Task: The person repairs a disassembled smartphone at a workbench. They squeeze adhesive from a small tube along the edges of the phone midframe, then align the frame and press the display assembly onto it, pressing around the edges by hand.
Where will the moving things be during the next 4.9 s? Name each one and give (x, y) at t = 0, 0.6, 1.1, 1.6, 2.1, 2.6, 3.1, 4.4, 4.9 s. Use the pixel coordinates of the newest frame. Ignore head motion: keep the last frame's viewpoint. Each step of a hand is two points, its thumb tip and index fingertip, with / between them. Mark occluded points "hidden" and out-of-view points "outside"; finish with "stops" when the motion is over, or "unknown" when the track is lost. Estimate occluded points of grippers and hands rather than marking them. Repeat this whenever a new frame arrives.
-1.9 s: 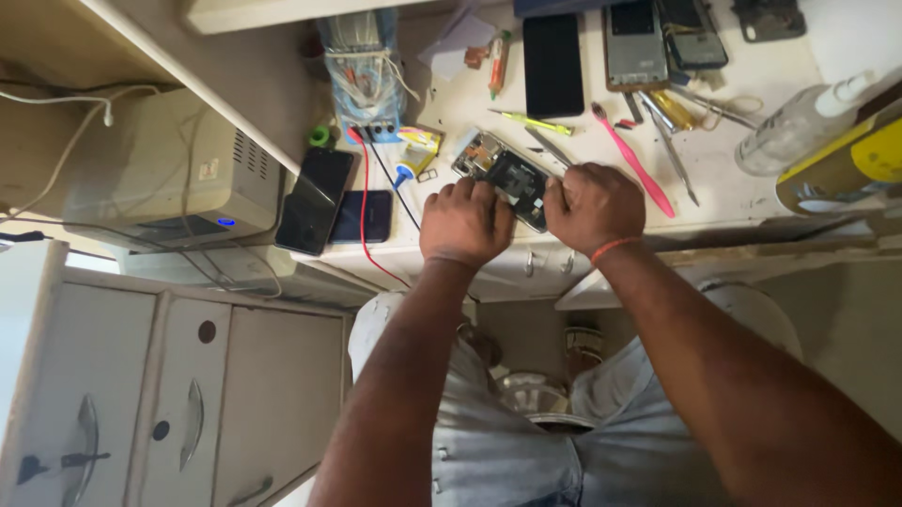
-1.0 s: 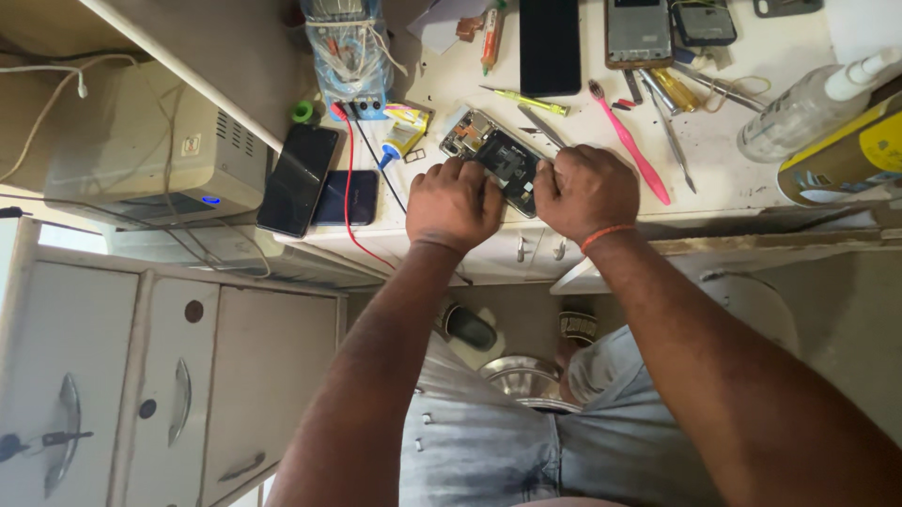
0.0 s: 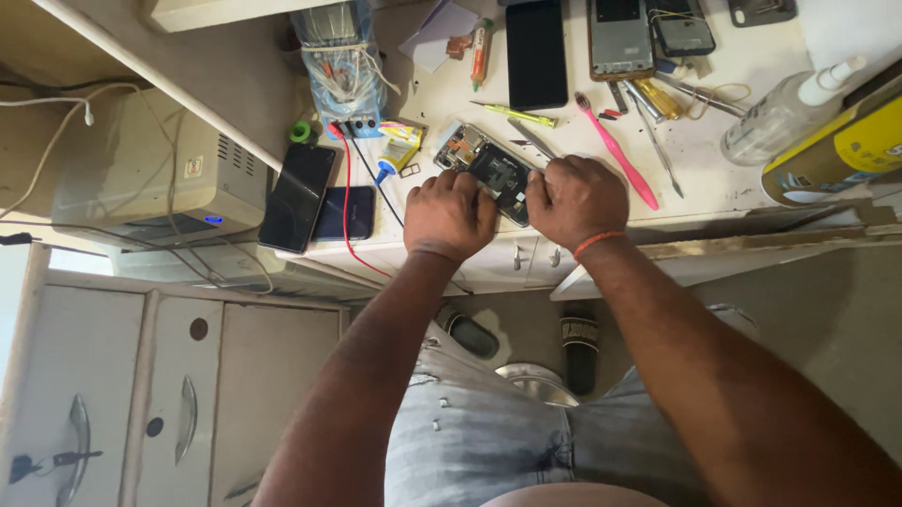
small yellow glue tube: (397, 151) (397, 151) (397, 151) (397, 151) (397, 151) (397, 151) (397, 151) (546, 115) (562, 174)
small blue tube cap: (379, 179) (379, 179) (379, 179) (379, 179) (379, 179) (379, 179) (379, 179) (509, 146) (542, 208)
opened smartphone with exposed internals: (486, 169) (496, 166) (500, 166) (497, 164) (497, 165) (498, 163) (504, 162) (497, 167) (487, 152)
left hand: (486, 193)/(471, 196) (494, 192)/(479, 193) (498, 192)/(483, 197) (494, 193)/(481, 198) (493, 194)/(480, 196) (497, 191)/(482, 196) (500, 192)/(486, 193) (493, 187)/(480, 191) (567, 181)/(539, 175)
right hand: (535, 174)/(554, 193) (543, 169)/(562, 189) (548, 171)/(567, 192) (546, 173)/(565, 194) (545, 173)/(562, 194) (547, 170)/(563, 188) (547, 170)/(570, 191) (580, 103)/(582, 100) (595, 151)/(587, 144)

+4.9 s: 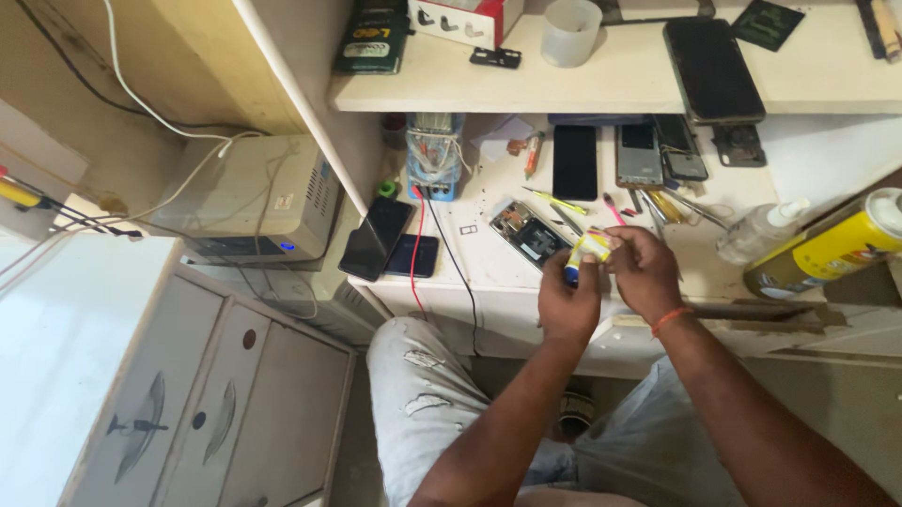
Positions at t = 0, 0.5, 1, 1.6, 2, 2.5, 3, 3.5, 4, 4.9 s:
small yellow glue tube: (588, 252) (567, 256) (564, 262) (553, 262) (558, 252) (579, 236) (587, 253) (656, 232) (616, 243) (598, 248)
small blue tube cap: (571, 276) (554, 276) (564, 282) (547, 288) (546, 274) (554, 247) (527, 229) (503, 211) (480, 195) hidden
opened smartphone with exposed internals: (530, 235) (530, 235) (530, 235) (530, 235) (530, 235) (530, 235) (530, 235) (530, 235) (530, 235) (550, 226)
left hand: (590, 259)/(567, 253) (564, 225)/(568, 234) (560, 234)/(557, 251) (549, 225)/(542, 253) (556, 232)/(557, 236) (568, 258)/(560, 241) (566, 254)/(560, 269) (494, 229)/(498, 253) (483, 198)/(463, 186) (511, 194)/(502, 206)
right hand: (613, 240)/(607, 234) (584, 239)/(586, 233) (583, 254)/(573, 245) (563, 248)/(562, 239) (563, 241)/(559, 230) (591, 235)/(582, 235) (596, 258)/(581, 247) (657, 241)/(656, 225) (616, 253)/(615, 235) (600, 254)/(597, 239)

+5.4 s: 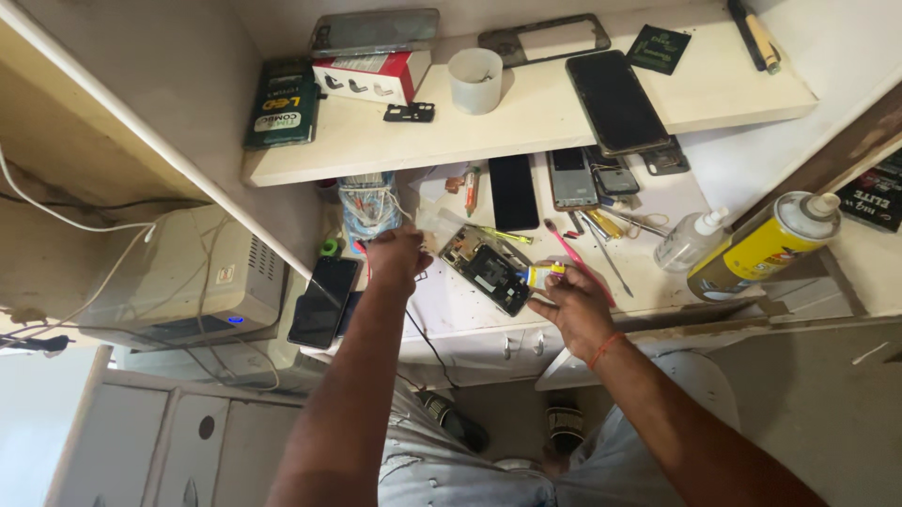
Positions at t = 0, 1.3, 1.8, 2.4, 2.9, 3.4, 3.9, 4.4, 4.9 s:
small yellow glue tube: (544, 276) (526, 255) (510, 279) (535, 278) (536, 286) (538, 269) (508, 255) stops
black phone midframe panel: hidden (454, 294) (462, 303) (486, 286) (494, 298) (486, 301) (488, 307) stops
left hand: (421, 230)/(414, 227) (393, 252)/(419, 247) (366, 254)/(434, 230) (441, 245)/(467, 249) (459, 249)/(474, 248) (445, 259)/(471, 267) (474, 274)/(475, 274) stops
right hand: (548, 278)/(540, 266) (536, 263)/(541, 261) (525, 278)/(519, 272) (540, 284)/(532, 265) (546, 289)/(534, 276) (544, 270)/(541, 268) (508, 257)/(508, 249) stops

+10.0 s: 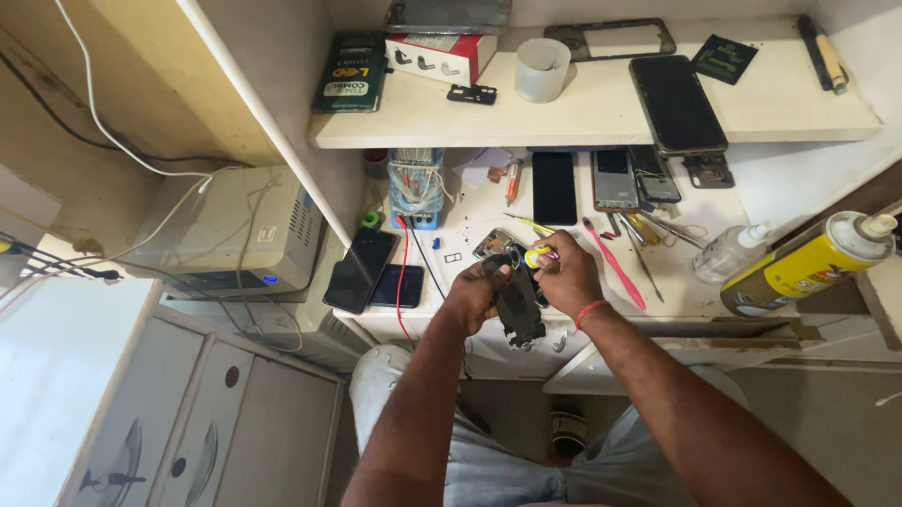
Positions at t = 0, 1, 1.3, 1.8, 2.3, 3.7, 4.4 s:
small yellow glue tube: (538, 256) (539, 260) (539, 262) (541, 265) (541, 259) (540, 263) (555, 292)
right hand: (544, 259)/(538, 248) (546, 263)/(538, 251) (545, 263)/(537, 253) (548, 266)/(541, 257) (546, 264)/(542, 251) (550, 266)/(541, 255) (561, 293)/(553, 283)

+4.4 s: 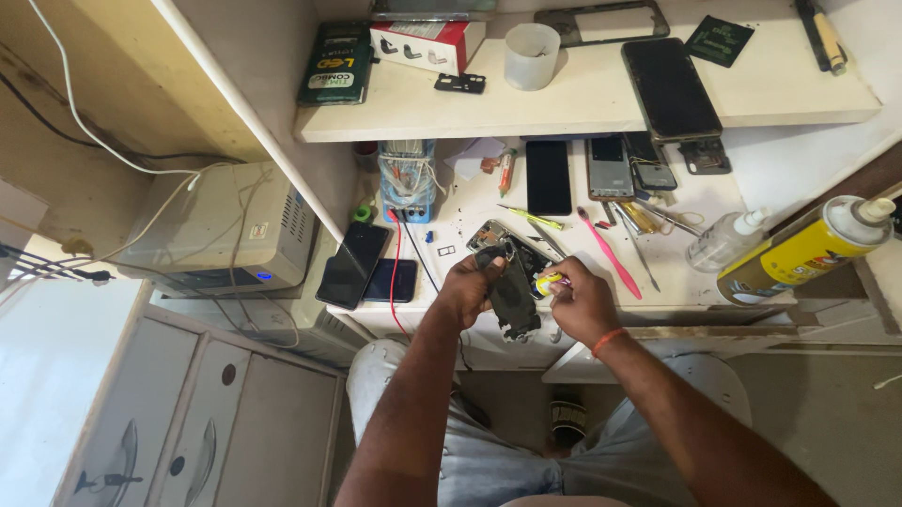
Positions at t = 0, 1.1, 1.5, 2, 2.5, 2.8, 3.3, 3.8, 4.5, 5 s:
small yellow glue tube: (550, 283) (549, 294) (555, 308) (557, 312) (555, 321) stops
right hand: (555, 284)/(547, 274) (556, 295)/(547, 284) (561, 310)/(551, 298) (564, 316)/(553, 302) (561, 321)/(552, 311) stops

